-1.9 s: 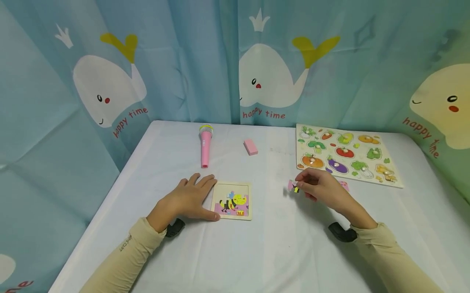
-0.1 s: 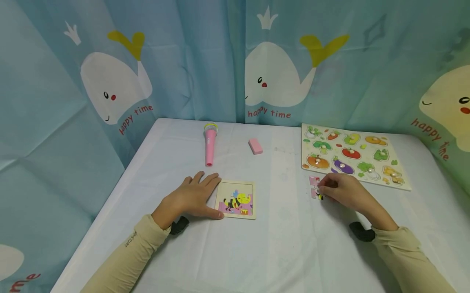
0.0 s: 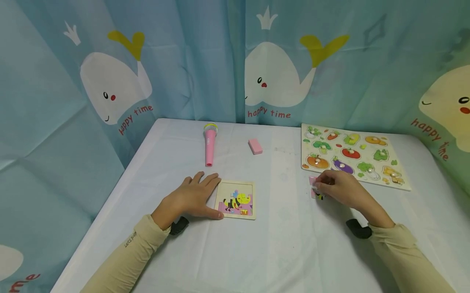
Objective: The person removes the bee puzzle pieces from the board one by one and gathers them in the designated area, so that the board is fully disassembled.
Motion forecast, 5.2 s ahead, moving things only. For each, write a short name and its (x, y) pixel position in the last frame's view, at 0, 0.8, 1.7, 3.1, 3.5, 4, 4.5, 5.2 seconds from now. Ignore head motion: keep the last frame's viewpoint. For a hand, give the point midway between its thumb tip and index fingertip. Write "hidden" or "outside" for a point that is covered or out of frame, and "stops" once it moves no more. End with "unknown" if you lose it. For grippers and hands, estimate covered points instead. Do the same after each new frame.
puzzle piece with blue bee wings: (236, 199) (236, 199) (236, 199) (234, 199) (235, 196) (234, 196) (235, 197) (249, 194)
right hand: (323, 186) (294, 182) (266, 185) (244, 200) (244, 199) (242, 199) (246, 191) (262, 188)

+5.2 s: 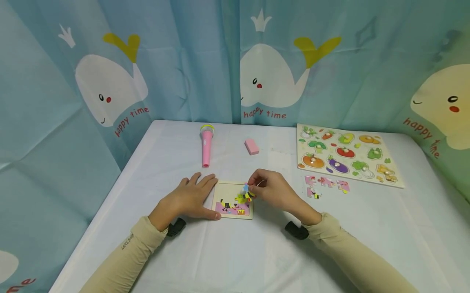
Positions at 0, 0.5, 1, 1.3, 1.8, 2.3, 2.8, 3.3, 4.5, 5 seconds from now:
puzzle piece with blue bee wings: (246, 194) (262, 189) (280, 185) (290, 185) (305, 187) (320, 190) (328, 195) (328, 195) hidden (328, 195)
right hand: (259, 188) (273, 185) (291, 181) (302, 182) (316, 183) (332, 186) (341, 191) (339, 190) (296, 186) (274, 187)

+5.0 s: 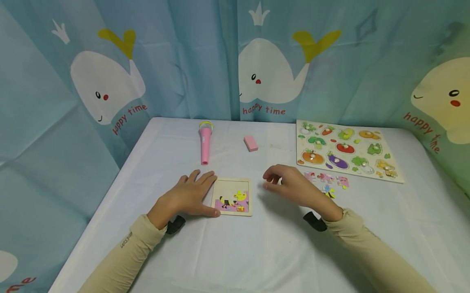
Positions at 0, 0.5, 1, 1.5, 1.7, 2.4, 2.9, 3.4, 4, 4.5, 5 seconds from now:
puzzle piece with yellow bee face: (242, 196) (242, 196) (241, 196) (241, 196) (239, 195) (241, 191) (251, 185) (266, 186) (293, 183) (314, 185) (333, 188)
right hand: (274, 184) (255, 192) (250, 198) (249, 198) (248, 199) (251, 192) (261, 187) (276, 186) (304, 182) (326, 182) (346, 183)

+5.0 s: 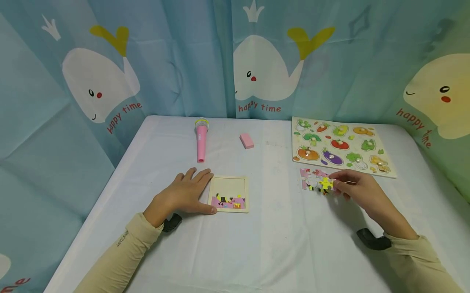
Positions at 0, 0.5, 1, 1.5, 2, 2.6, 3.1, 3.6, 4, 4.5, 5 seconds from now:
puzzle piece with yellow bee face: (328, 184) (340, 188) stops
right hand: (340, 179) (355, 185) (355, 187) (358, 182) (331, 178) (290, 181) (268, 183) (247, 190) (235, 195) (228, 200) (227, 201)

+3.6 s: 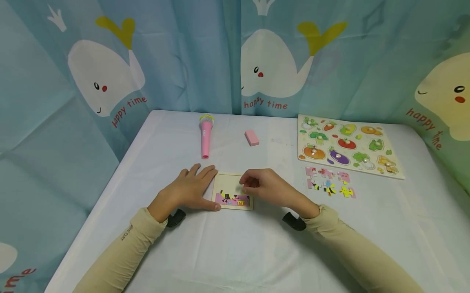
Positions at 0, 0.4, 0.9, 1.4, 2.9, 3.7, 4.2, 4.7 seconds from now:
pink corner puzzle piece with stripe: (221, 198) (221, 198) (221, 198) (221, 197) (244, 194) (278, 192) (299, 193) (312, 200)
right hand: (252, 189) (240, 193) (232, 198) (231, 199) (255, 188) (288, 186) (308, 187) (320, 193)

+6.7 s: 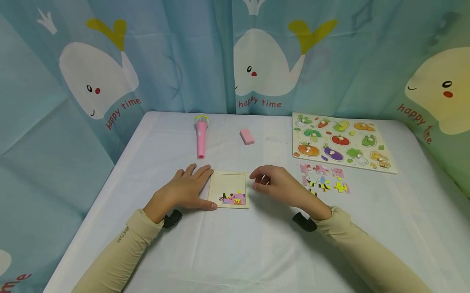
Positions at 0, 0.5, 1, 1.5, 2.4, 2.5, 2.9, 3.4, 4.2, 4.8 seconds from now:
pink puzzle piece with bee belly: (228, 199) (228, 199) (228, 199) (227, 199) (231, 197) (233, 197) (246, 194) (262, 189) (293, 181) (317, 185)
right hand: (261, 184) (246, 191) (241, 198) (242, 199) (244, 195) (247, 194) (262, 191) (277, 187) (307, 181) (331, 183)

